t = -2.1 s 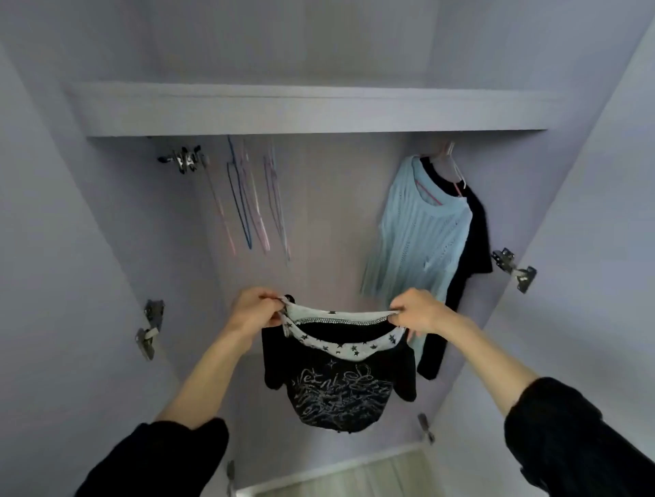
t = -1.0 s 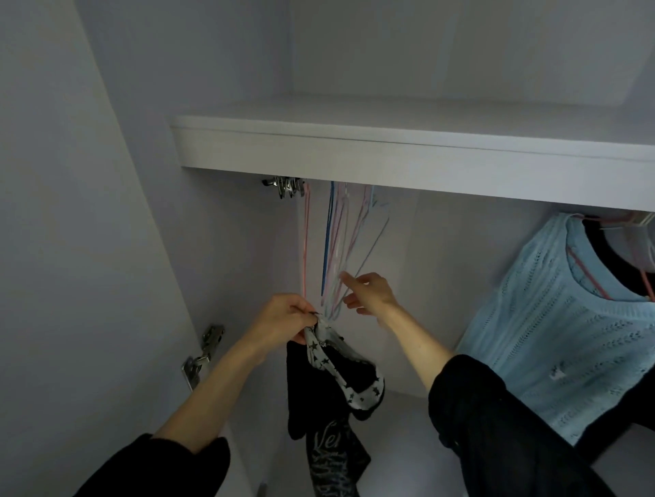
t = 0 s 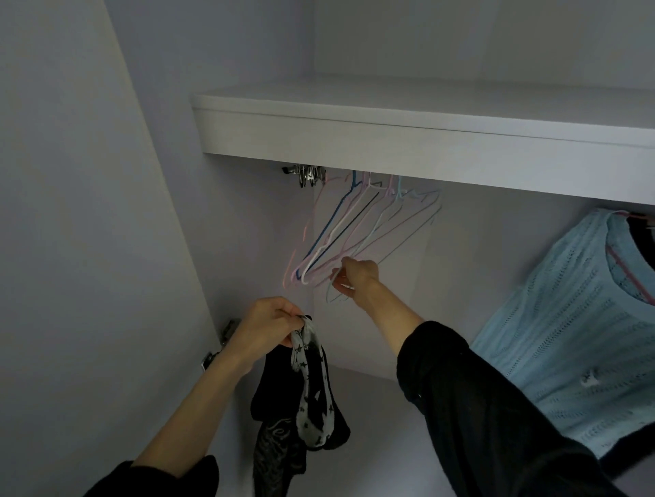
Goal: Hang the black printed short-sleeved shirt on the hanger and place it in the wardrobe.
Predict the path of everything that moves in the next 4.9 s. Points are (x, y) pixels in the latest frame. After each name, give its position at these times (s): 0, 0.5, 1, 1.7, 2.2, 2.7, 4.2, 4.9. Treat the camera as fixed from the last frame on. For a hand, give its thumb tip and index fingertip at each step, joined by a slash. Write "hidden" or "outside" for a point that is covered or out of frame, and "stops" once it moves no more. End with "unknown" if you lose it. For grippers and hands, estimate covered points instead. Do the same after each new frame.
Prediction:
black printed short-sleeved shirt: (292, 410) (353, 414) (393, 448) outside (423, 461) (469, 481) (462, 437) (474, 464)
light blue hanger: (381, 234) (433, 240) (526, 316) (538, 468) (496, 438) (527, 401) (443, 326) (494, 340)
left hand: (298, 323)/(302, 321) (331, 322)/(335, 320) (370, 355)/(374, 354) (369, 364)/(368, 374) (469, 381)/(461, 384) (458, 348)/(460, 343) (381, 309)/(391, 305) (434, 324)/(438, 320)
right hand: (340, 264)/(338, 268) (431, 252)/(420, 239) (510, 342)/(522, 377) (548, 405)/(544, 445) (507, 368)/(490, 408) (552, 377)/(543, 382) (528, 391)/(538, 375) (492, 337)/(482, 336)

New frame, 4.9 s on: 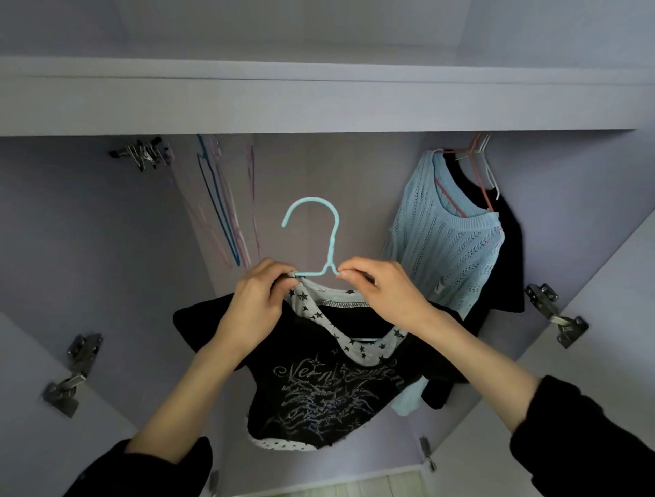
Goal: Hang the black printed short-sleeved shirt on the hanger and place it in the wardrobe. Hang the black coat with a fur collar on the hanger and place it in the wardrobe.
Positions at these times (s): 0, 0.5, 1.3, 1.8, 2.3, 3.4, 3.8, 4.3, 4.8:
black printed short-sleeved shirt: (319, 379) (354, 375) (413, 358) (420, 273) (416, 269) (419, 265) stops
light blue hanger: (330, 273) (377, 267) (438, 241) (466, 166) (451, 168) hidden hidden hidden hidden
left hand: (292, 275)/(297, 271) (301, 286)/(303, 286) (370, 216)/(401, 184) (347, 178)/(391, 109) (340, 180)/(391, 110) outside unknown
right hand: (339, 272)/(334, 274) (384, 266)/(386, 275) (449, 257)/(432, 247) (468, 174)/(460, 172) (453, 171)/(448, 169) outside unknown

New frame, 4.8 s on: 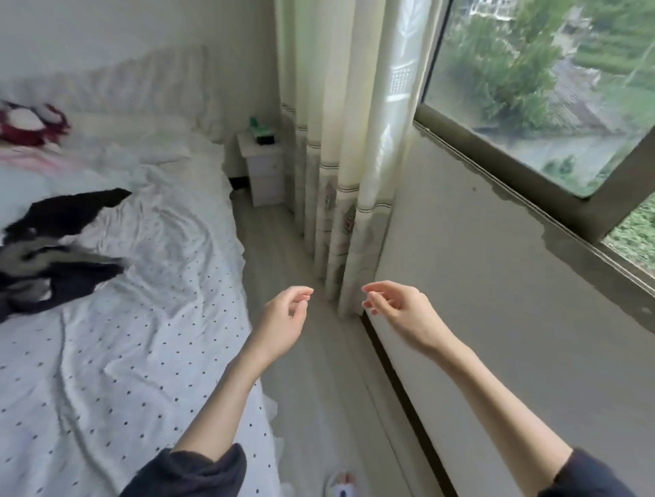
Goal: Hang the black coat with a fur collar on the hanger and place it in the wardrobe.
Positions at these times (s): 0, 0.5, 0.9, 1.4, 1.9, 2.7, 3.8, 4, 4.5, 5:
black coat with fur collar: (46, 272) (46, 272) (46, 272) (46, 272) (49, 266) (21, 184) (190, 195) (234, 231) (228, 433) hidden
left hand: (301, 301)/(312, 290) (237, 219)/(242, 214) (182, 188)/(183, 185) (111, 216)/(110, 219) (32, 256)/outside outside (132, 157)/(121, 163) (168, 198)/(165, 208) outside unknown
right hand: (370, 294)/(359, 292) (278, 197)/(272, 203) (208, 157)/(202, 164) (132, 181)/(133, 189) (60, 217)/(53, 224) outside (140, 177)/(88, 186) (175, 217)/(165, 233) outside unknown

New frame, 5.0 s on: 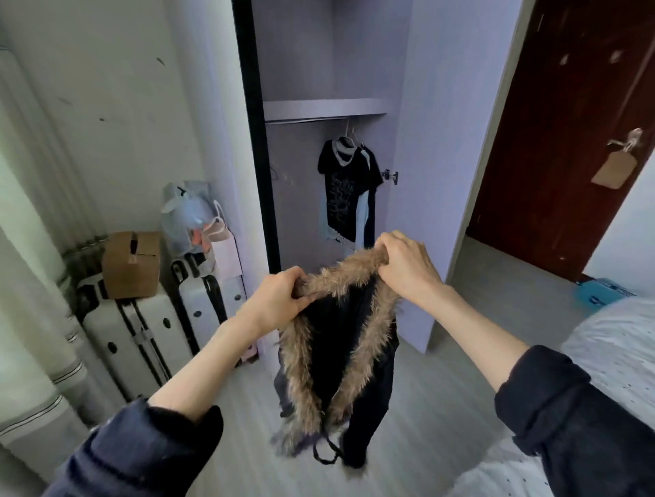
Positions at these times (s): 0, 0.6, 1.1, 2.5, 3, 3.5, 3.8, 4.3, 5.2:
black coat with fur collar: (338, 359) (360, 275) (373, 222) (296, 187) (310, 190) (310, 205) (313, 198) (320, 190) (317, 195)
pink hanger: hidden hidden (307, 144) (283, 154) (310, 149) (335, 170) (335, 174) (326, 173) (317, 175)
left hand: (313, 291)/(305, 283) (344, 209)/(349, 205) (337, 199)/(339, 196) (269, 181)/(272, 176) (284, 184)/(287, 180) (284, 195)/(280, 195) (296, 186)/(294, 187) (314, 177)/(312, 178) (305, 176)/(308, 173)
right hand: (388, 260)/(376, 251) (388, 228)/(389, 226) (388, 193)/(385, 189) (279, 156)/(276, 161) (308, 161)/(317, 165) (329, 173)/(331, 181) (322, 175)/(324, 188) (318, 160)/(321, 170) (324, 185)/(322, 187)

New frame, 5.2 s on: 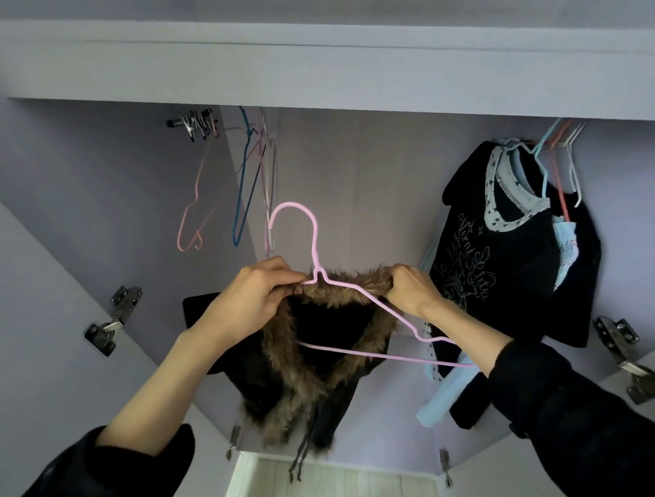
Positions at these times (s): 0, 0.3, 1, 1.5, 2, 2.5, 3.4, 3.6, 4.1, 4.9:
black coat with fur collar: (302, 354) (292, 343) (320, 338) (323, 332) (320, 325) (352, 343) (389, 353) (425, 365) (484, 284) (516, 275)
pink hanger: (322, 297) (294, 273) (277, 254) (305, 264) (325, 255) (360, 251) (416, 273) (438, 272) (515, 184) (548, 161)
left hand: (289, 285)/(307, 276) (260, 266)/(280, 252) (234, 268)/(256, 248) (257, 291)/(286, 267) (292, 259)/(309, 245) (286, 272)/(275, 265) (338, 267)/(344, 259) (346, 253)/(360, 246) (382, 169)/(444, 94) (382, 175)/(442, 97)
right hand: (385, 285)/(382, 285) (400, 287)/(391, 283) (414, 302)/(406, 294) (406, 270)/(400, 253) (350, 264)/(352, 244) (367, 241)/(365, 252) (411, 265)/(405, 275) (442, 279)/(427, 274) (498, 196)/(489, 187) (536, 182)/(531, 175)

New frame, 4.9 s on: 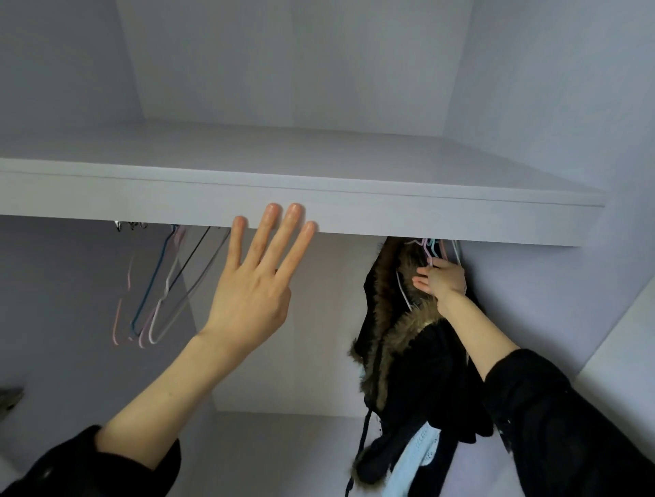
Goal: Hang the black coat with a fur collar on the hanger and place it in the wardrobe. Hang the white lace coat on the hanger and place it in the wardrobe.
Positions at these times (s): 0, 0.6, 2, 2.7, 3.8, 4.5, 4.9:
black coat with fur collar: (414, 359) (402, 420) hidden hidden hidden hidden hidden
pink hanger: (422, 256) (418, 298) hidden hidden hidden hidden hidden
left hand: (265, 274)/(302, 215) outside unknown
right hand: (427, 270)/(426, 262) (226, 479)/(244, 425) unknown

